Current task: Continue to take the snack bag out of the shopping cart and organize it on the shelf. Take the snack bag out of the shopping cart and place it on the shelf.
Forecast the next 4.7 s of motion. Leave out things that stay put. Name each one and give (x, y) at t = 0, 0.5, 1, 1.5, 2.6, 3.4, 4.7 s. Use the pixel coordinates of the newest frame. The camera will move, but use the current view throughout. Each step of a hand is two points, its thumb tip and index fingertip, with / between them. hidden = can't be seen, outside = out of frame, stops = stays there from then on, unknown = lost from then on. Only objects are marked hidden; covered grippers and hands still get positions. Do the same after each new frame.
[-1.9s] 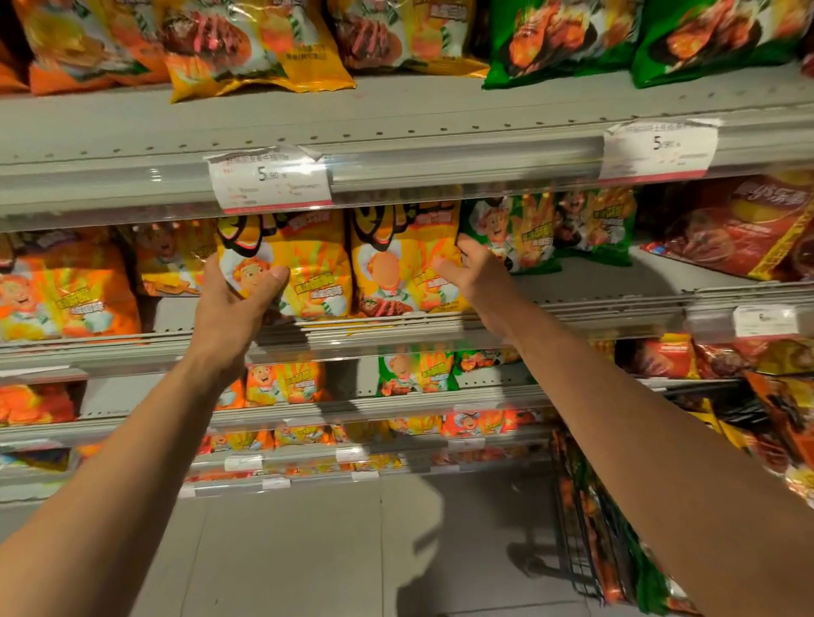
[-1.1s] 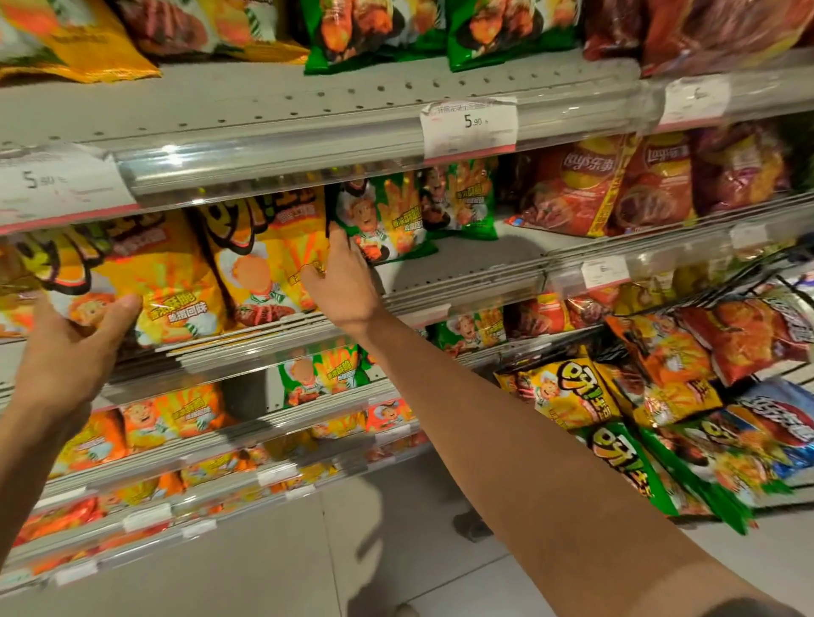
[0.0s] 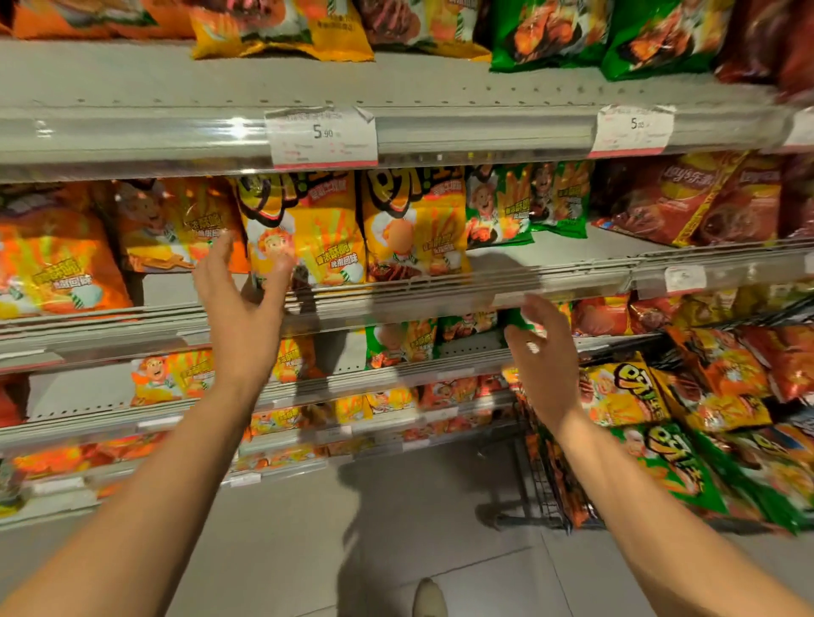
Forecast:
yellow snack bag: (617, 392) (617, 392) (617, 392) (627, 388) (629, 384) (568, 324) (452, 326)
green snack bag: (664, 464) (664, 464) (664, 464) (671, 451) (658, 465) (681, 388) (512, 221)
left hand: (289, 268)/(243, 245) (509, 395)/(505, 363) (646, 415)/(644, 395) (623, 399)/(607, 373) (635, 394)/(618, 375) (564, 333)/(551, 328) (476, 348)/(452, 343)
right hand: (512, 334)/(525, 304) (618, 503)/(632, 472) (747, 521)/(759, 509) (724, 472)/(722, 479) (677, 479)/(651, 488) (708, 404)/(678, 404) (524, 219)/(524, 226)

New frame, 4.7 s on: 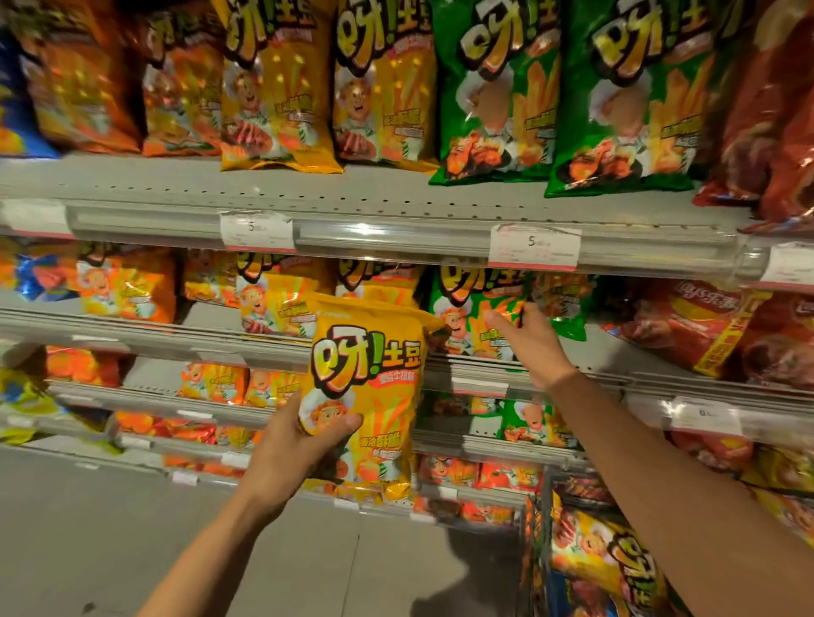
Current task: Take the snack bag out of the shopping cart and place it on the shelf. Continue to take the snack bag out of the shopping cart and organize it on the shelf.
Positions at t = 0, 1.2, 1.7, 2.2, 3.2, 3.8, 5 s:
yellow snack bag: (362, 394) (283, 282) (289, 152) (334, 97) (341, 211) stops
green snack bag: (481, 309) (435, 312) stops
left hand: (357, 419)/(345, 409) (232, 324)/(245, 299) (254, 181)/(256, 168) (309, 92)/(305, 78) (363, 385)/(361, 348) (571, 568)/(576, 543) (810, 568)/(765, 498)
right hand: (484, 310)/(496, 316) (436, 309)/(442, 281) (419, 295)/(418, 269) (415, 240)/(422, 193) (412, 277)/(445, 228) outside outside

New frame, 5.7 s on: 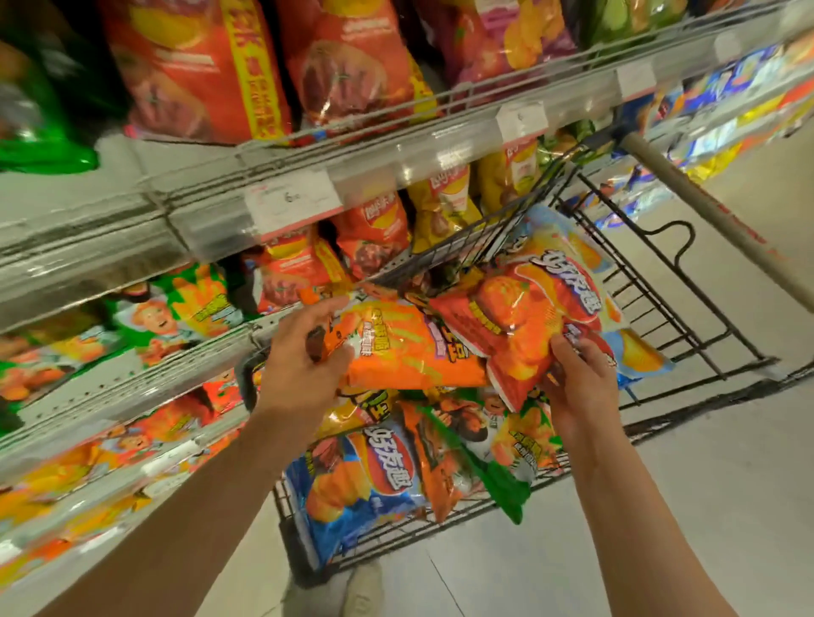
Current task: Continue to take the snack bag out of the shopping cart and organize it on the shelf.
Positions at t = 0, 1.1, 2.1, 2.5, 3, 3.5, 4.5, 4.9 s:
orange snack bag: (401, 343) hidden hidden hidden hidden hidden hidden outside
red chip bag: (528, 312) hidden hidden outside outside outside outside outside
right hand: (552, 341)/(565, 351) outside outside outside outside outside outside outside/(47, 572)

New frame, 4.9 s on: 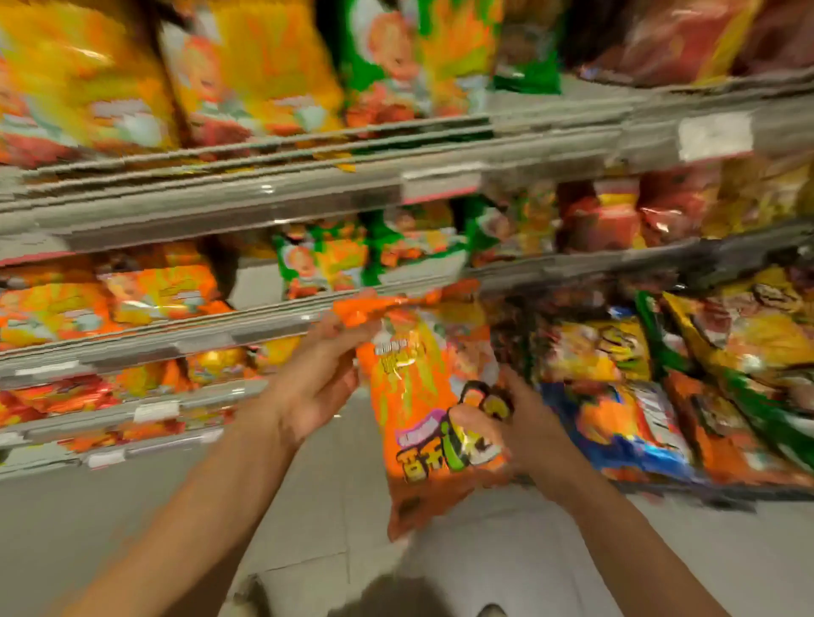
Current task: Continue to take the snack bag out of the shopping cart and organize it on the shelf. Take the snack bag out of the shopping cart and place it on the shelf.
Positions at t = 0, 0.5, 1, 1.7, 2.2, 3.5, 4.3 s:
orange snack bag: (430, 401) (718, 360) outside hidden hidden hidden hidden
left hand: (383, 331)/(389, 308) (643, 284)/(620, 253) (554, 8)/outside unknown
right hand: (446, 416)/(459, 365) (731, 362)/(723, 326) outside unknown

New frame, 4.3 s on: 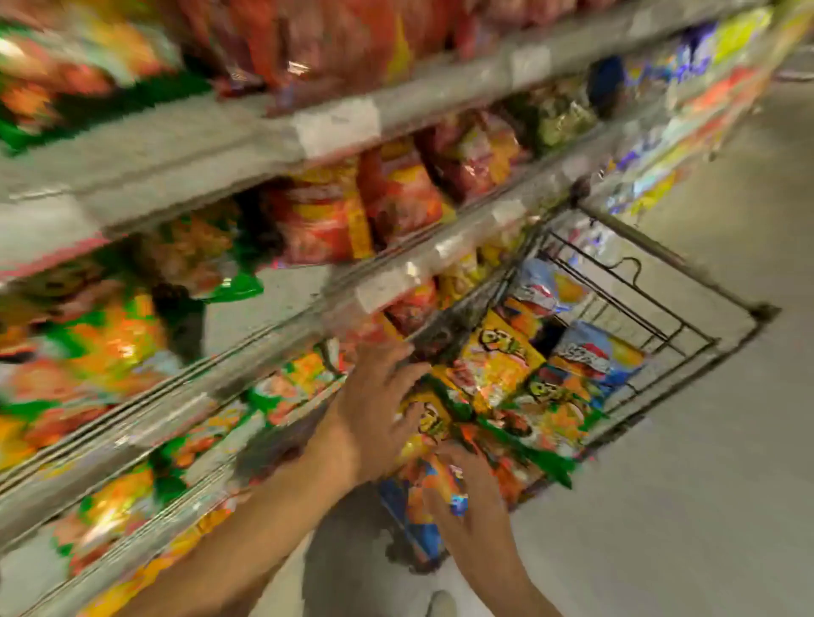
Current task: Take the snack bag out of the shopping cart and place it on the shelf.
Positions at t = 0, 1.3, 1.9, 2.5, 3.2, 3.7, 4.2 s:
yellow snack bag: (496, 360) (483, 359) (362, 445) outside (208, 566) (160, 578) outside
green snack bag: (549, 413) (524, 415) (476, 456) (220, 494) (218, 281) (172, 291) hidden
green snack bag: (108, 515) (108, 515) (108, 515) (108, 515) (108, 515) (93, 509) (79, 503)
left hand: (422, 404)/(420, 374) (478, 385)/(455, 360) (353, 473)/(339, 426) outside (208, 608)/(172, 553) outside/(135, 590) outside
right hand: (434, 483)/(446, 443) (529, 416)/(539, 417) (468, 476)/(519, 419) (222, 548)/(280, 426) (226, 290)/(228, 231) (243, 377)/(241, 359) (102, 510)/(127, 474)

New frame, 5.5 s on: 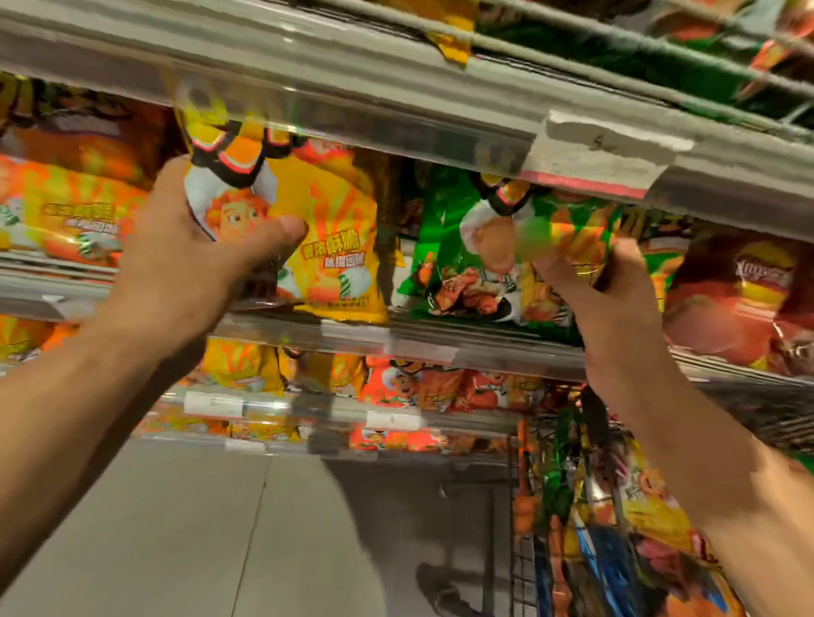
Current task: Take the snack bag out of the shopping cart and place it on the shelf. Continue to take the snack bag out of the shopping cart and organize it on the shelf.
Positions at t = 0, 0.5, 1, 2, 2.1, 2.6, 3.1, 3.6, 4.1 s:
yellow snack bag: (290, 216) (354, 224) (348, 226) (352, 224) (352, 224) (351, 233) (351, 233) hidden hidden
green snack bag: (795, 494) (795, 494) (795, 494) (795, 494) (795, 494) (795, 494) (795, 494) (795, 494) outside
left hand: (308, 229)/(262, 197) (367, 241)/(350, 242) (363, 249)/(298, 205) (354, 282)/(274, 172) (349, 283)/(289, 172) (350, 295)/(299, 183) (630, 466)/(636, 385) outside outside/(794, 467)
right hand: (535, 248)/(553, 249) (525, 264)/(553, 239) (515, 267)/(549, 236) (486, 246)/(574, 204) (480, 248)/(558, 205) (506, 267)/(586, 230) outside outside outside

